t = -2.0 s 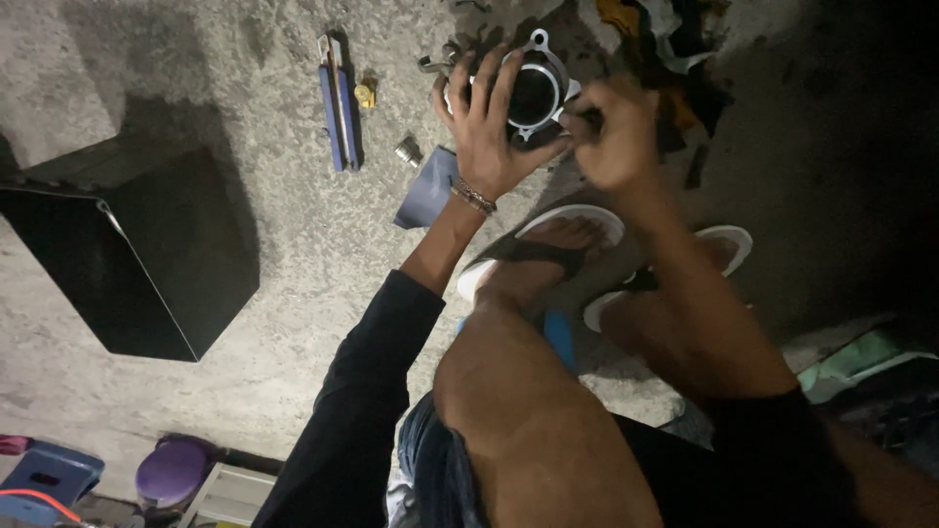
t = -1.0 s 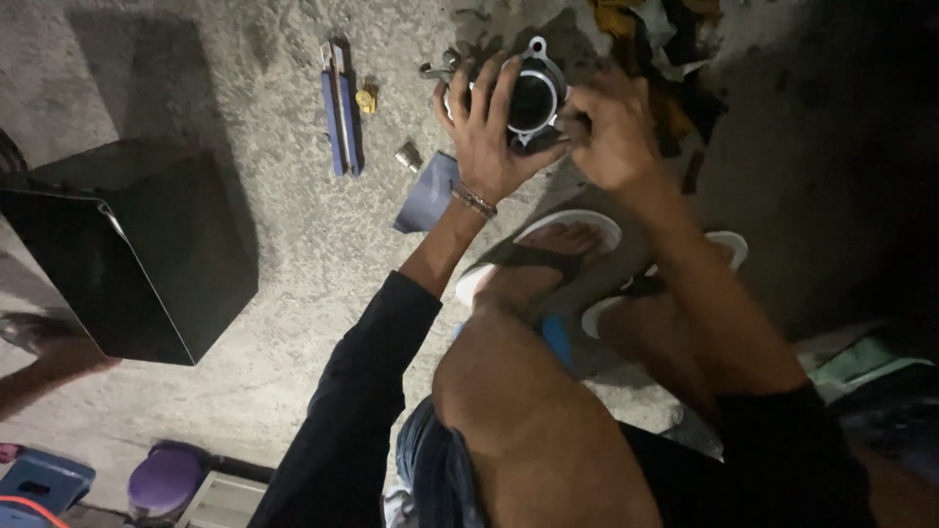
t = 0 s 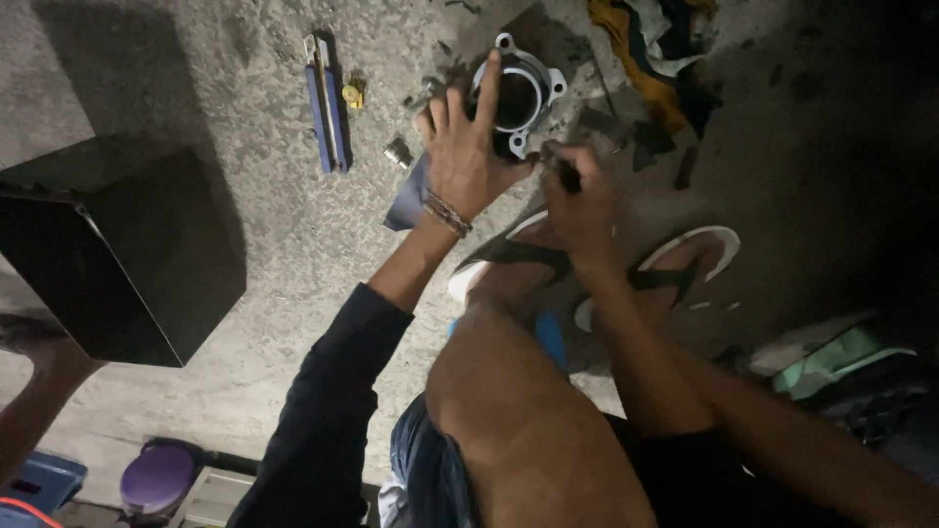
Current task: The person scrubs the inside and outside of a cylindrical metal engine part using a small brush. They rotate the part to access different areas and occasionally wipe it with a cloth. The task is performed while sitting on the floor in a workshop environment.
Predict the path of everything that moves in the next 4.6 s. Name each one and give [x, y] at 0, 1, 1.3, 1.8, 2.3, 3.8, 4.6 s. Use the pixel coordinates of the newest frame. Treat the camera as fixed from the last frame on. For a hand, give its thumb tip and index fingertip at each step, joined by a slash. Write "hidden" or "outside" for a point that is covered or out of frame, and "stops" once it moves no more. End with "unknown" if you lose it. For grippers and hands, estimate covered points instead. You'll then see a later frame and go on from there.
small folded piece of sandpaper: [543, 155] [534, 149] [529, 146] [533, 143] [538, 138] [540, 124] [557, 119]
left hand: [531, 163]/[495, 59] [539, 158]/[465, 76] [539, 157]/[466, 75] [540, 155]/[465, 79] [547, 158]/[467, 76] [544, 139]/[466, 70] [544, 137]/[468, 74]
right hand: [541, 171]/[551, 150] [540, 155]/[535, 141] [538, 152]/[534, 140] [542, 150]/[538, 134] [545, 145]/[551, 141] [547, 132]/[557, 134] [562, 127]/[563, 120]

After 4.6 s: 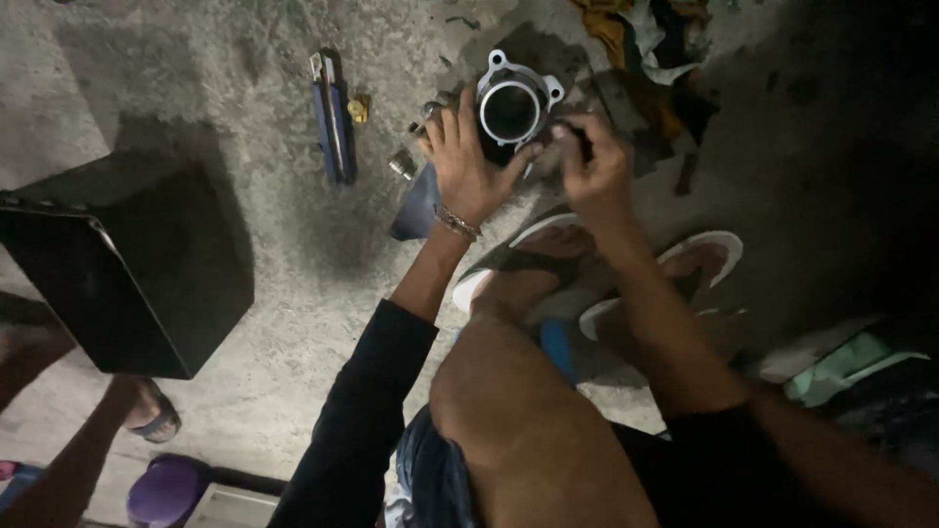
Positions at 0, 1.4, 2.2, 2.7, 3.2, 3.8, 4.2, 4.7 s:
small folded piece of sandpaper: [556, 129] [550, 118] [536, 155] stops
left hand: [544, 147]/[469, 88] [547, 139]/[465, 90] [529, 174]/[473, 86] [532, 171]/[474, 86] [539, 163]/[474, 87] stops
right hand: [561, 137]/[562, 130] [551, 128]/[557, 130] [537, 172]/[542, 158] [540, 171]/[539, 160] [543, 167]/[542, 159] [544, 165]/[541, 153] [546, 165]/[552, 169] [544, 168]/[543, 152]

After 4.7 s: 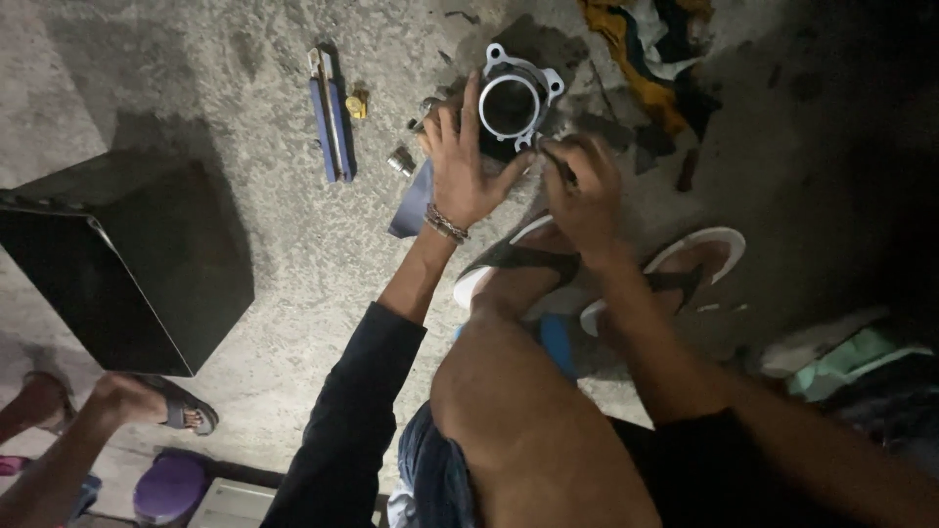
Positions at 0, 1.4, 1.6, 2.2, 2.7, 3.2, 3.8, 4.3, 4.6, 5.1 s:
flat metal cutter blade: [602, 128] [602, 128] [602, 128] [602, 128] [602, 128] [596, 126] [564, 148] [540, 132] stops
left hand: [539, 151]/[471, 78] [535, 148]/[473, 80] [535, 149]/[470, 80] [537, 150]/[475, 80] [533, 142]/[471, 80] [529, 149]/[474, 71] [524, 157]/[464, 80] [547, 148]/[497, 76] stops
right hand: [545, 161]/[544, 145] [538, 156]/[544, 147] [539, 158]/[545, 153] [540, 154]/[541, 149] [549, 151]/[547, 154] [603, 136]/[603, 126] [569, 152]/[597, 118] [555, 125]/[564, 113] [555, 118]/[560, 110] [556, 114]/[564, 110]

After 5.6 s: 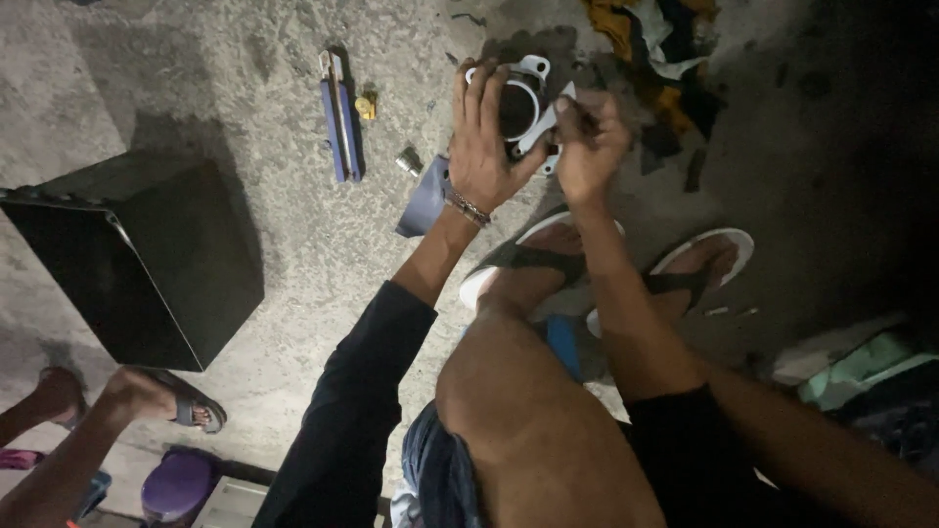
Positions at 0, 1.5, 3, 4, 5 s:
flat metal cutter blade: [547, 119] [547, 126] [541, 134] [540, 131] [542, 140]
left hand: [552, 135]/[502, 70] [550, 137]/[507, 68] [545, 147]/[509, 72] [550, 151]/[511, 73] [552, 153]/[511, 81]
right hand: [562, 108]/[569, 101] [566, 111]/[574, 106] [566, 126]/[560, 119] [563, 126]/[565, 113] [564, 127]/[567, 117]

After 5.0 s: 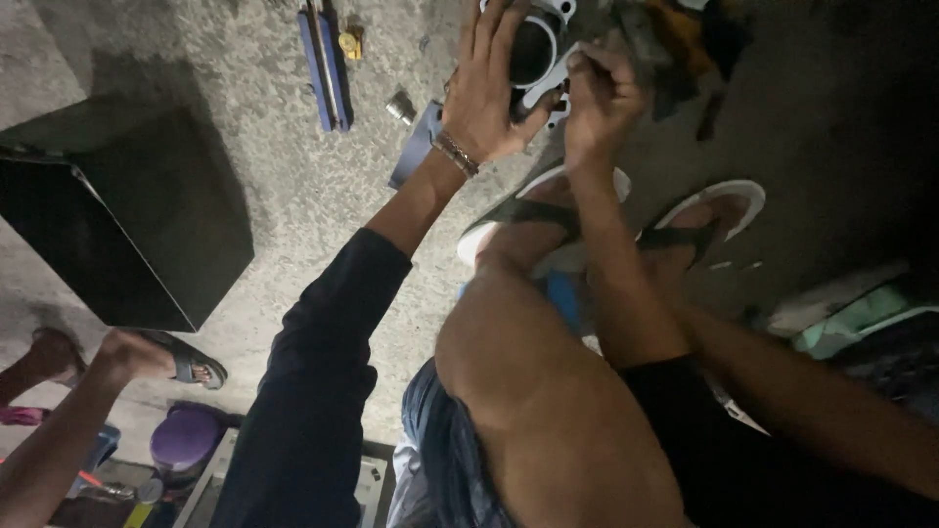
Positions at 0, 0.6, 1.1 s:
flat metal cutter blade: [552, 78] [596, 81] hidden
left hand: [561, 95]/[518, 6] [534, 105]/[521, 6] [538, 91]/[510, 7]
right hand: [577, 63]/[580, 51] [608, 90]/[608, 63] [601, 91]/[601, 69]

